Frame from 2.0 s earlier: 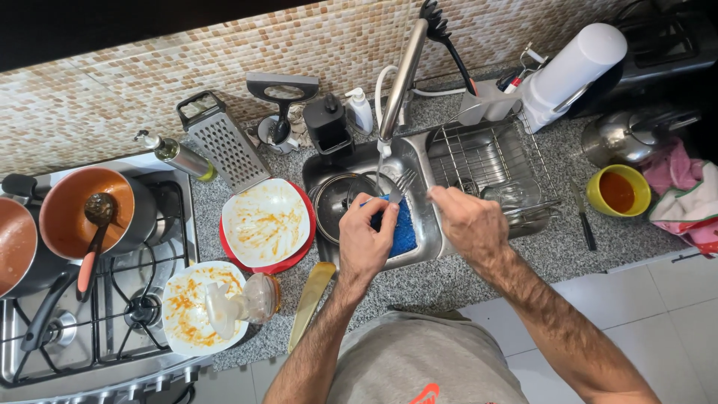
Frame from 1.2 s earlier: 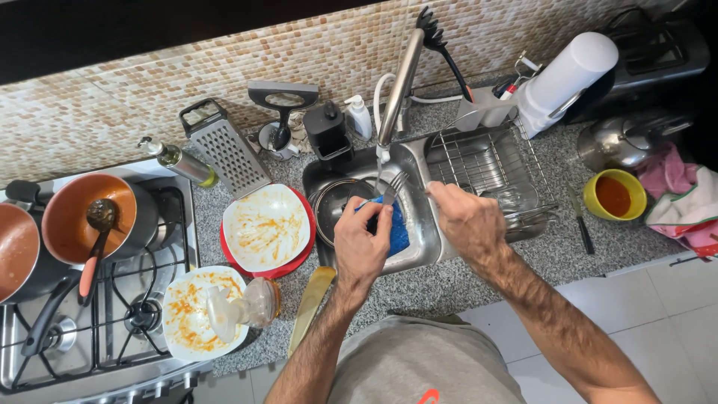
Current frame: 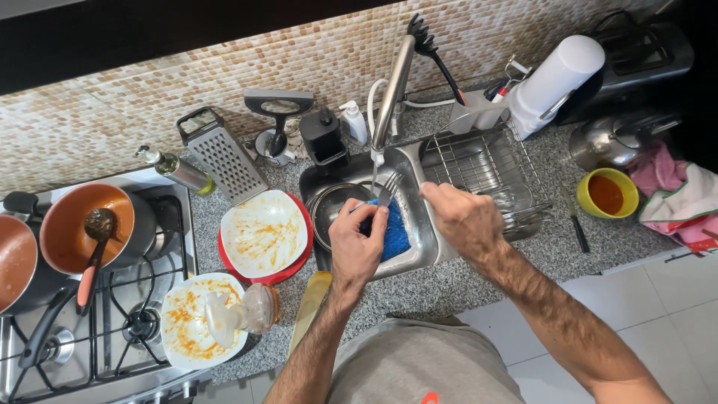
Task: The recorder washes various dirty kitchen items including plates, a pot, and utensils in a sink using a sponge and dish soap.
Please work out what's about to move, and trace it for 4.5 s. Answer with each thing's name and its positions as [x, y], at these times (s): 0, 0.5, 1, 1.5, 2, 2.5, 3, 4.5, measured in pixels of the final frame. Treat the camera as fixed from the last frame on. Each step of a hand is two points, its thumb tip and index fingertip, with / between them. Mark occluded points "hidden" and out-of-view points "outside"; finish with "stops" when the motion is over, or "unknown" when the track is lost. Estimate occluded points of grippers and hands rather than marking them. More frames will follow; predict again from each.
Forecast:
blue sponge: [393, 231] [382, 212] [377, 207] [375, 202] [377, 205] [374, 202] [379, 206] [382, 208]
black-handled fork: [423, 196] [424, 190] [422, 194] [425, 187] [421, 188] [418, 188] [428, 182] [405, 194]
right hand: [437, 190]/[425, 195] [431, 189]/[426, 194] [427, 193]/[421, 194] [429, 195]/[427, 200] [423, 193]/[420, 201] [420, 195]/[413, 209] [433, 180]/[426, 196] [404, 198]/[400, 219]

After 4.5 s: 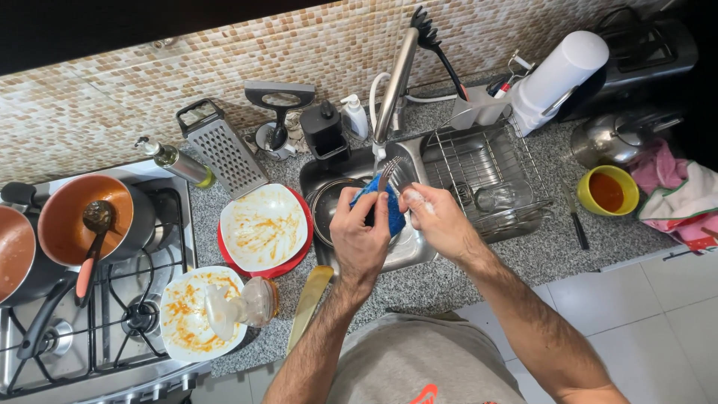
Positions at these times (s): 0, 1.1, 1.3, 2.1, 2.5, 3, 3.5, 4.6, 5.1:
blue sponge: [384, 203] [387, 222] [389, 223] [386, 224] [387, 225] [383, 236] [384, 239] [383, 250] [385, 248]
black-handled fork: [379, 193] [372, 195] [373, 194] [371, 195] [372, 195] [378, 204] [382, 205] [389, 213] [389, 211]
black-handled fork: [406, 190] [415, 183] [411, 189] [414, 188] [417, 187] [429, 181] [431, 179] [440, 173] [440, 184]
left hand: [383, 194]/[385, 201] [377, 199]/[381, 205] [379, 199]/[383, 206] [376, 201]/[379, 207] [376, 202]/[379, 209] [380, 210]/[381, 228] [384, 212]/[382, 230] [392, 222]/[384, 242] [391, 219]/[384, 239]
right hand: [406, 193]/[401, 215] [418, 187]/[413, 196] [416, 193]/[415, 200] [418, 190]/[417, 193] [424, 190]/[422, 190] [429, 177]/[427, 185] [431, 175]/[428, 185] [437, 170]/[437, 181] [437, 181]/[432, 195]

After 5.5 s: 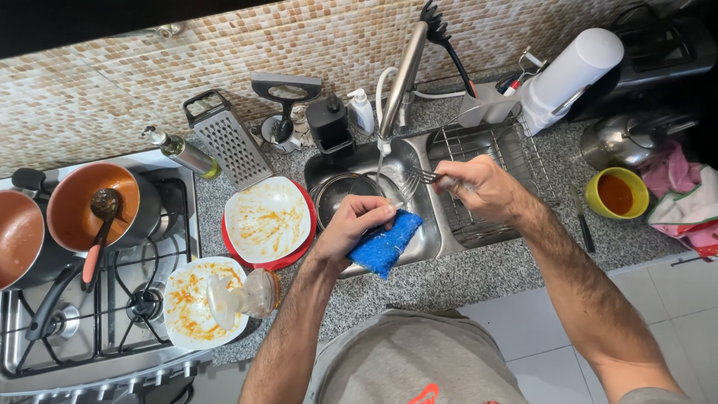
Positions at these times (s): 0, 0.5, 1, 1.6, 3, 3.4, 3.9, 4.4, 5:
blue sponge: [386, 244] [388, 244] [393, 250] [391, 246] [395, 231] [394, 230] [388, 211] [372, 196] [302, 230]
black-handled fork: [393, 206] [393, 206] [400, 212] [397, 209] [387, 195] [386, 194] [383, 190] [379, 189] [276, 220]
black-handled fork: [443, 181] [445, 177] [460, 168] [456, 179] [451, 181] [448, 178] [434, 185] [425, 183] [313, 222]
left hand: [394, 213]/[387, 232] [397, 213]/[390, 231] [402, 220]/[393, 239] [399, 217]/[391, 236] [393, 199]/[393, 214] [390, 197]/[389, 212] [387, 193]/[384, 207] [382, 193]/[379, 206] [281, 221]/[291, 227]
right hand: [439, 175]/[434, 193] [442, 178]/[435, 190] [454, 168]/[452, 187] [453, 180]/[454, 199] [451, 181]/[452, 186] [452, 180]/[451, 188] [435, 192]/[427, 198] [429, 188]/[420, 200] [302, 242]/[295, 214]

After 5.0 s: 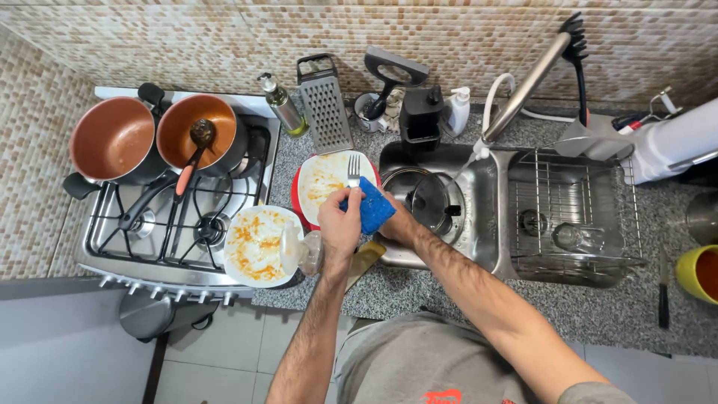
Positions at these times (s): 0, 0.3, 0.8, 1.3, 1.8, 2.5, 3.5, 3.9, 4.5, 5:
blue sponge: [372, 205] [417, 201] [479, 209] [482, 202] [520, 188] [485, 204] [484, 192] [473, 190] [476, 215] [483, 234]
black-handled fork: [352, 189] [399, 186] [461, 218] [468, 220] [470, 216] [471, 218] [463, 192] [468, 183] [465, 173] [462, 180]
black-handled fork: [383, 200] [342, 202] stops
left hand: [357, 191]/[363, 199] [402, 191]/[409, 200] [463, 211]/[461, 228] [466, 225]/[464, 246] [461, 224]/[460, 247] [465, 223]/[462, 245] [467, 181]/[473, 182] [479, 175]/[482, 182] [457, 152]/[466, 160] [465, 169]/[474, 169]
right hand: [365, 218]/[364, 190] [444, 189]/[424, 179] [513, 203]/[485, 189] [476, 199]/[473, 194] [513, 179]/[511, 183] [474, 192]/[470, 210] [469, 207]/[485, 190] [461, 194]/[468, 181] [468, 222]/[478, 219] [472, 235]/[483, 229]

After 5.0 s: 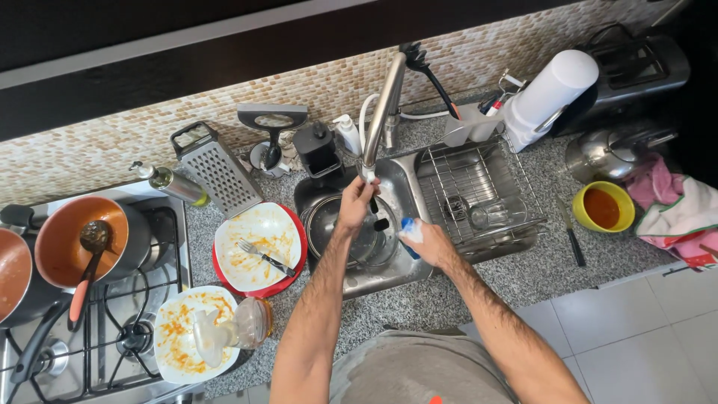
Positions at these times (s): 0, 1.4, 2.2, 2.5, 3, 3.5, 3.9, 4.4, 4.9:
blue sponge: [411, 236] [415, 246] [402, 241] [379, 247] [355, 231] [379, 207] [410, 172] [390, 199] [380, 204]
black-handled fork: [370, 196] [436, 101] [453, 86] stops
black-handled fork: [266, 258] [266, 258] [266, 258] [262, 250] [340, 227] [369, 225] [367, 236] [364, 194] [362, 184]
left hand: [372, 184]/[379, 182] [438, 104]/[441, 102] [365, 224]/[364, 227] [276, 246]/[269, 252] [347, 243]/[340, 244] [375, 242]/[376, 235] [368, 257]/[373, 261] [369, 201]/[374, 190] [372, 174]/[385, 177]
right hand: [400, 241]/[409, 231] [407, 255]/[414, 239] [395, 248]/[402, 239] [370, 254]/[378, 245] [351, 223]/[349, 223] [355, 202]/[365, 205] [396, 171]/[406, 175] [376, 207]/[387, 192] [363, 212]/[372, 210]

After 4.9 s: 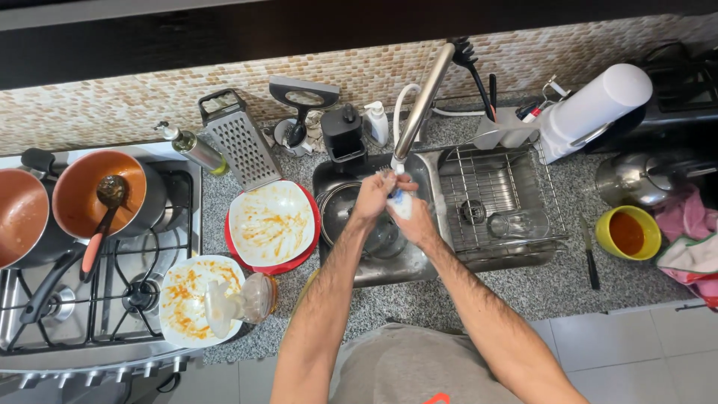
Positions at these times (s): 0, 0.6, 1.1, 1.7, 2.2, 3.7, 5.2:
blue sponge: [399, 202] [413, 209] [414, 227] [409, 238] [415, 243] [459, 214] [419, 184]
black-handled fork: [387, 182] [386, 173] [390, 180] [451, 134] [491, 70] [509, 82] [509, 82]
black-handled knife: [589, 254] [589, 254] [589, 254] [589, 254] [589, 254] [485, 209] [393, 220]
left hand: [397, 172]/[409, 176] [391, 155]/[398, 159] [394, 173]/[406, 168] [455, 139]/[456, 128] [492, 94]/[497, 87] [464, 238]/[461, 243] [389, 231]/[385, 251]
right hand: [381, 208]/[390, 208] [404, 217]/[412, 210] [402, 241]/[411, 229] [399, 257]/[410, 235] [405, 256]/[417, 248] [498, 204]/[450, 195] [409, 174]/[420, 173]

